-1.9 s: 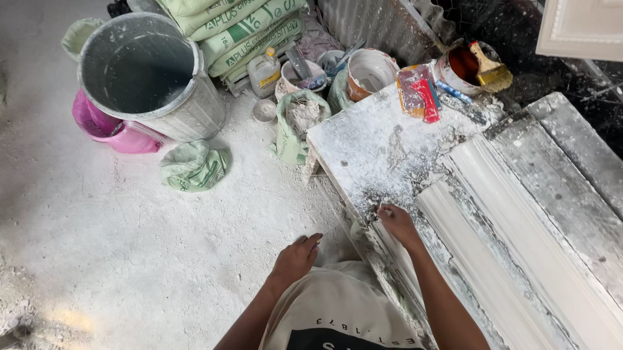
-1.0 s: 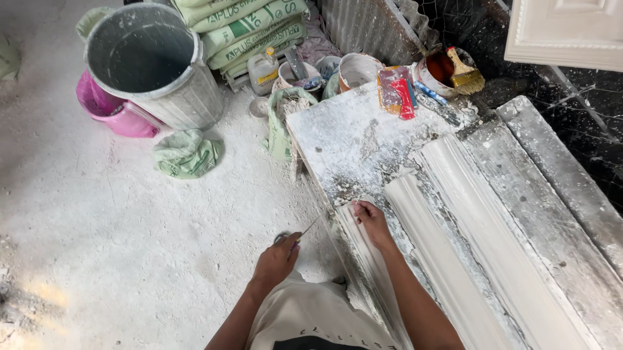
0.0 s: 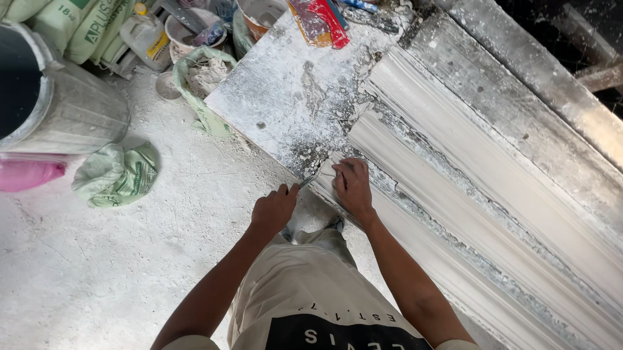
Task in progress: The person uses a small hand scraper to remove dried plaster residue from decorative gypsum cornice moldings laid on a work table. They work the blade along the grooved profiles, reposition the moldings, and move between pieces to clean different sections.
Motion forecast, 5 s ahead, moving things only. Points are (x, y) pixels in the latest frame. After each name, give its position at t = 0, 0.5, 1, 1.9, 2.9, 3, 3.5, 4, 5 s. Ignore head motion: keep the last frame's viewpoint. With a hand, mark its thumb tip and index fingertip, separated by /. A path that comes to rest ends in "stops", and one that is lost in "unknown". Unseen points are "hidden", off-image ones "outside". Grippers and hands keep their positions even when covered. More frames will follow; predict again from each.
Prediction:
small hand scraper with purple handle: (301, 185) (309, 176) (319, 168) (300, 177) (327, 159) (327, 158) (326, 155) (304, 161) (344, 134)
left hand: (293, 200)/(293, 186) (299, 190)/(299, 184) (308, 182)/(308, 175) (315, 177)/(314, 173) (318, 168)/(317, 164) (323, 166)/(320, 164) (317, 156)/(318, 155) (326, 162)/(324, 162) (334, 152)/(333, 142)
right hand: (340, 175)/(336, 168) (334, 170)/(335, 164) (337, 169)/(339, 162) (337, 169)/(341, 164) (345, 168)/(350, 165) (346, 168)/(349, 165) (345, 169)/(349, 168) (345, 170)/(347, 167) (358, 104)/(350, 113)

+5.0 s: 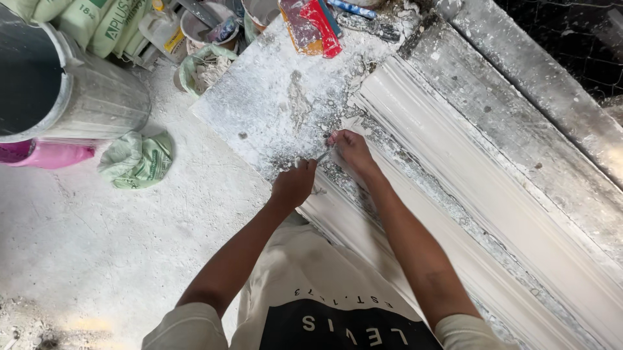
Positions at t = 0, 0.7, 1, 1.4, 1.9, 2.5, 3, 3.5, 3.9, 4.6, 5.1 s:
small hand scraper with purple handle: (320, 158) (331, 144) (332, 142) (326, 145) (340, 139) hidden hidden (324, 143) (334, 134) (328, 124) (391, 178)
left hand: (308, 176)/(307, 167) (320, 161)/(318, 159) (324, 157)/(323, 156) (312, 156)/(312, 152) (330, 152)/(330, 148) (331, 142)/(330, 138) (349, 154)/(343, 139) (329, 137)/(323, 141) (320, 146)/(322, 141) (330, 132)/(326, 126) (381, 178)/(376, 169)
right hand: (333, 130)/(327, 138) (350, 140)/(352, 129) (344, 138)/(351, 139) (343, 144)/(348, 147) (354, 140)/(357, 145) (357, 145)/(357, 150) (352, 144)/(355, 147) (353, 146)/(355, 152) (348, 142)/(350, 149) (348, 142)/(351, 144) (393, 200)/(398, 179)

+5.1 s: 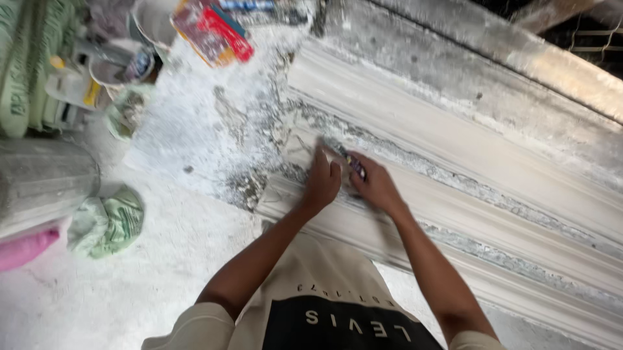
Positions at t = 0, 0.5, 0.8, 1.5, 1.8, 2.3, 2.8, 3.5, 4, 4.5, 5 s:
small hand scraper with purple handle: (346, 156) (365, 142) (339, 132) (346, 132) (342, 187) (323, 128) (299, 120) (321, 126) (314, 122) (366, 147) (389, 157)
left hand: (337, 160)/(330, 152) (348, 146)/(346, 145) (322, 137)/(319, 134) (333, 152)/(324, 132) (345, 189)/(350, 186) (314, 144)/(309, 131) (284, 113)/(297, 112) (305, 113)/(321, 118) (297, 111)/(316, 117) (352, 137)/(364, 139) (381, 148)/(387, 146)
right hand: (354, 176)/(352, 154) (374, 151)/(366, 137) (348, 143)/(342, 129) (348, 145)/(352, 136) (349, 189)/(342, 194) (421, 219)/(437, 208) (422, 226)/(438, 216) (424, 231)/(439, 217) (421, 231)/(436, 217) (423, 232)/(438, 218) (424, 234)/(441, 220)

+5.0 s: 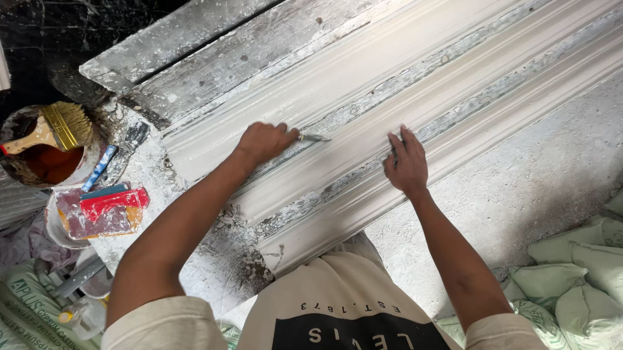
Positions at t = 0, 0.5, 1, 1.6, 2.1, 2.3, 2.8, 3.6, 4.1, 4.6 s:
small hand scraper with purple handle: (304, 137) (327, 127) (348, 112) (396, 85) (413, 75) (467, 45) (486, 34) outside outside outside
left hand: (290, 139)/(294, 132) (315, 128)/(316, 123) (341, 118)/(340, 111) (391, 93)/(388, 82) (403, 83)/(405, 72) (455, 49)/(456, 43) (476, 36)/(474, 30) outside outside outside
right hand: (391, 155)/(391, 133) (394, 156)/(394, 134) (395, 152)/(396, 129) (511, 75)/(520, 53) (513, 75)/(521, 52) (518, 74)/(523, 51) (519, 75)/(528, 51) outside outside outside

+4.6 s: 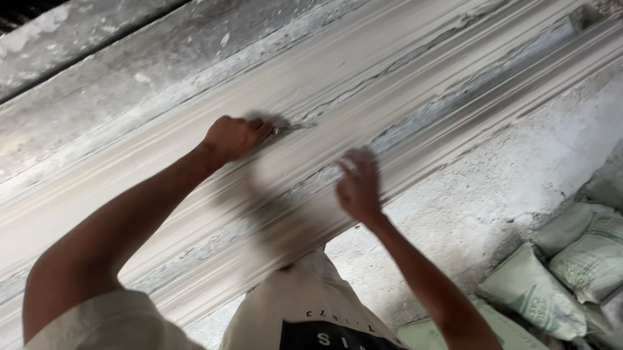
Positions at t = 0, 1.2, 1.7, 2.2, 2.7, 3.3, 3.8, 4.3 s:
small hand scraper with purple handle: (283, 128) (363, 78) (360, 83) (408, 81) (439, 54) (382, 92) (341, 101) (344, 100)
long white gypsum cornice molding: (297, 158) (342, 125) (336, 124) (351, 132) (354, 125) (376, 112) stops
left hand: (261, 136)/(269, 126) (350, 85)/(345, 84) (352, 90)/(343, 90) (410, 92)/(397, 88) (447, 66)/(432, 69) (384, 105)/(374, 104) (326, 110)/(334, 99) (325, 104)/(336, 92)
right hand: (339, 181)/(338, 162) (467, 39)/(466, 19) (465, 39)/(463, 22) (555, 2)/outside outside (563, 7)/outside (515, 59)/(527, 33) (518, 61)/(529, 32)

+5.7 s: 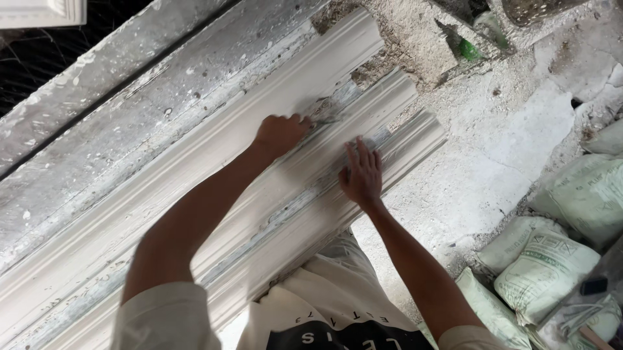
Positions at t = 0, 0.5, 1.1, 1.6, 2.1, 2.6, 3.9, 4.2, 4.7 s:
small hand scraper with purple handle: (316, 123) (336, 107) (356, 90) (375, 74) (350, 88) (365, 119) (419, 104) (416, 101) (416, 84)
left hand: (302, 128)/(308, 116) (322, 115)/(323, 107) (341, 96)/(345, 86) (369, 75)/(366, 67) (344, 92)/(349, 101) (356, 131)/(357, 118) (367, 110)/(352, 94) stops
right hand: (346, 166)/(350, 142) (380, 137)/(384, 117) (406, 108)/(420, 88) (405, 111)/(419, 89) (406, 112)/(418, 90) (407, 109)/(418, 89) (435, 114)/(428, 105) (433, 109)/(425, 103) (420, 90)/(413, 83)

